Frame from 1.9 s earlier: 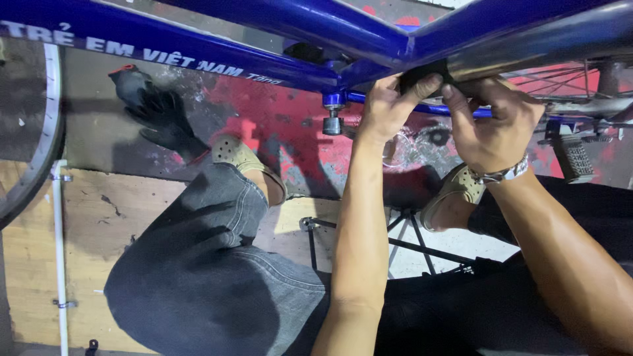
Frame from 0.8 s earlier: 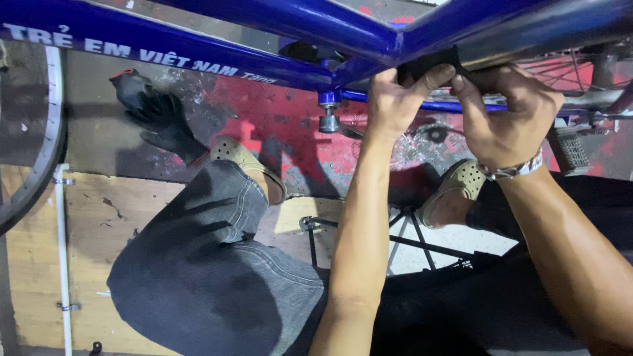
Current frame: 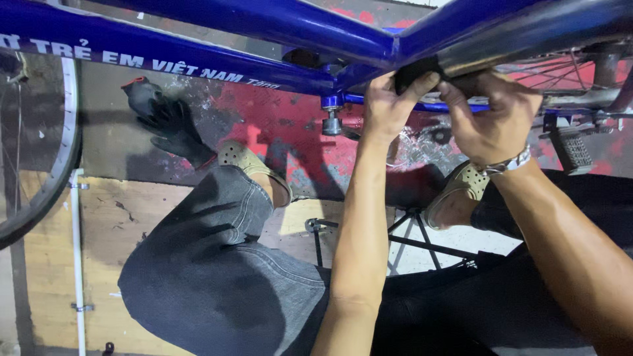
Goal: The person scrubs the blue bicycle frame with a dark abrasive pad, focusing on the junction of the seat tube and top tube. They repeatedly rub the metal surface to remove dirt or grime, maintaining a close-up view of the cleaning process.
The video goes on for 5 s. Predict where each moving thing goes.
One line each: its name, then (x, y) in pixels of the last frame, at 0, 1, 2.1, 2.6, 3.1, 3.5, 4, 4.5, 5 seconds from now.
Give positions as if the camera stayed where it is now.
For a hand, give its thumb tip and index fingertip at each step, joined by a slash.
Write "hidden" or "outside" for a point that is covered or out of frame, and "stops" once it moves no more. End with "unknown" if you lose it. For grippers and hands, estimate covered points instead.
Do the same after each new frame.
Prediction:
dark abrasive pad: (417, 72) (412, 61) (417, 63) (379, 103) (402, 73) (406, 66) (383, 80) (400, 70) (410, 42)
left hand: (434, 78)/(427, 54) (428, 72)/(421, 67) (432, 69)/(426, 49) (377, 95)/(376, 84) (420, 112)/(400, 76) (435, 106)/(415, 73) (422, 109)/(385, 85) (448, 113)/(407, 82) (447, 89)/(410, 49)
right hand: (447, 86)/(451, 83) (454, 87)/(455, 86) (446, 83)/(462, 89) (417, 118)/(429, 111) (423, 86)/(430, 86) (439, 78)/(449, 81) (441, 108)/(448, 102) (462, 105)/(456, 95) (437, 109)/(441, 102)

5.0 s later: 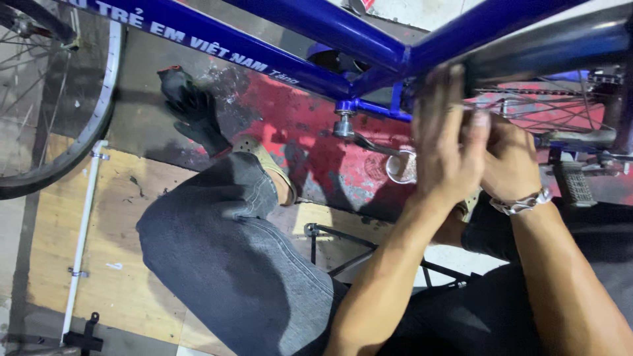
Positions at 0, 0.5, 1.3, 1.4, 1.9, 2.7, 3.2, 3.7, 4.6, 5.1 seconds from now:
dark abrasive pad: (447, 69) (466, 75) hidden hidden hidden hidden hidden hidden hidden hidden
left hand: (475, 115)/(446, 76) (498, 115)/(454, 66) (467, 128)/(453, 62) (462, 113)/(448, 56) (467, 113)/(456, 62) (460, 100)/(455, 64) (478, 99)/(464, 39) (536, 105)/(519, 36) (532, 89)/(523, 27) (591, 107)/(573, 21)
right hand: (461, 136)/(466, 130) (475, 132)/(474, 115) (494, 83)/(497, 78) (492, 91)/(496, 93) (497, 87)/(496, 82) (498, 91)/(496, 90) (485, 86)/(491, 81) (500, 103)/(514, 83) (499, 96)/(506, 80) (498, 101)/(507, 77)

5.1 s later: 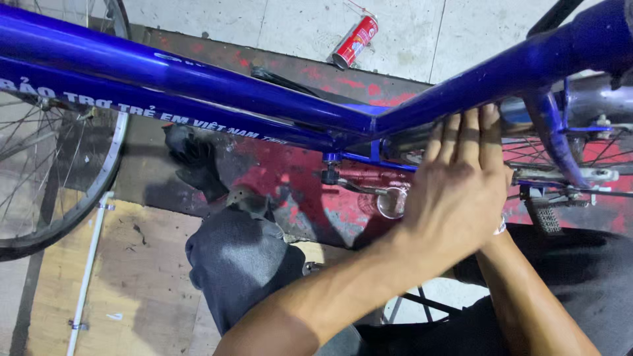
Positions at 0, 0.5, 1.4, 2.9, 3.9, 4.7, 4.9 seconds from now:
dark abrasive pad: hidden hidden hidden (413, 134) (403, 130) (396, 132) (395, 128)
left hand: (510, 167)/(484, 101) (489, 165)/(468, 103) (478, 159)/(463, 108) (400, 165)/(408, 130) (326, 179)/(334, 171) (316, 171)/(326, 160) (322, 170)/(328, 153)
right hand: (447, 150)/(454, 129) (455, 152)/(466, 127) (451, 151)/(453, 137) (427, 177)/(419, 132) (404, 136)/(411, 112) (412, 135)/(425, 124) (409, 116)/(429, 110)

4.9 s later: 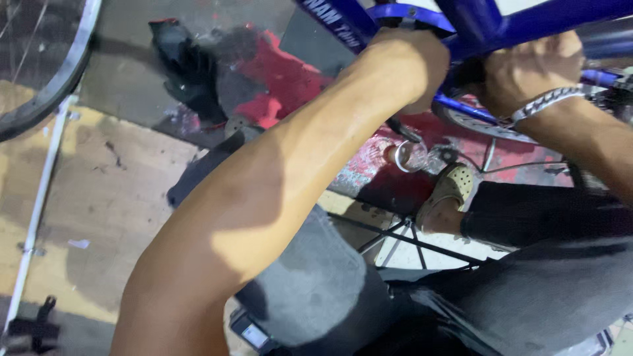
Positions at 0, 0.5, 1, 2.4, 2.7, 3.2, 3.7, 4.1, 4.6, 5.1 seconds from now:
dark abrasive pad: (469, 73) (479, 64) (489, 63) (483, 65) (480, 69) (480, 65) (544, 71) (497, 110) (490, 102) (485, 88)
left hand: (407, 97)/(414, 80) (402, 88)/(413, 77) (407, 97)/(414, 82) (415, 100)/(418, 83) (413, 107)/(416, 85) (403, 107)/(411, 94) (409, 123)/(416, 112) (452, 116)/(443, 107) (468, 93)/(454, 87) (457, 94)/(450, 88)
right hand: (494, 59)/(517, 57) (501, 90)/(523, 61) (503, 85)/(520, 58) (509, 62)/(525, 59) (492, 72)/(527, 63) (512, 63)/(532, 62) (542, 90)/(558, 81) (475, 113)/(497, 102) (479, 99)/(487, 98) (484, 100)/(496, 106)

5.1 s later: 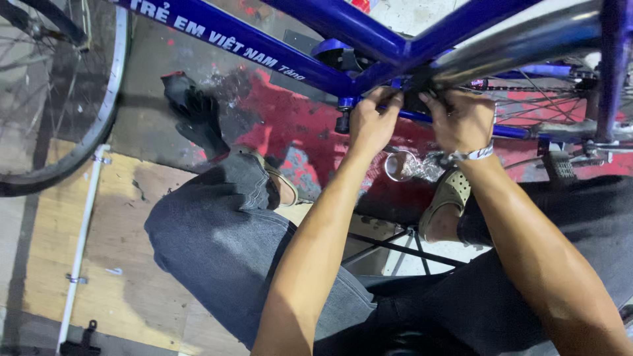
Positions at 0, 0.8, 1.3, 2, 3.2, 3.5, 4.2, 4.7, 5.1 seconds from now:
dark abrasive pad: (423, 85) (461, 92) (452, 99) (475, 84) hidden hidden hidden hidden hidden
left hand: (399, 95)/(396, 91) (396, 99)/(394, 94) (401, 98)/(399, 92) (398, 99)/(397, 94) (446, 109)/(426, 75) (441, 104)/(434, 71) (441, 106)/(437, 76) (451, 105)/(450, 74) (452, 102)/(451, 72)
right hand: (424, 96)/(438, 99) (450, 89)/(452, 95) (439, 95)/(455, 113) (464, 86)/(466, 90) (416, 106)/(428, 111) (422, 108)/(427, 106) (430, 115)/(432, 114) (423, 114)/(425, 114) (432, 112)/(430, 110)

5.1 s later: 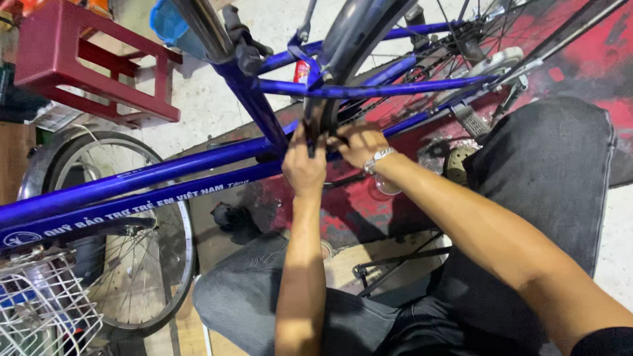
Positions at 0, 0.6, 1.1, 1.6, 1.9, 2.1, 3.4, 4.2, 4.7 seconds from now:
dark abrasive pad: hidden hidden hidden hidden hidden hidden hidden (307, 132) (296, 119)
left hand: (321, 136)/(300, 122) (323, 137)/(304, 126) (321, 133)/(302, 121) (319, 136)/(299, 123) (320, 133)/(299, 121) (320, 133)/(300, 120) (320, 139)/(297, 121) (300, 149)/(291, 130) (298, 144)/(284, 131)
right hand: (330, 142)/(335, 138) (330, 149)/(337, 143) (328, 145)/(336, 137) (332, 149)/(335, 143) (331, 144)/(336, 136) (331, 143)/(334, 138) (332, 150)/(336, 142) (302, 132)/(312, 129) (315, 127)/(326, 123)

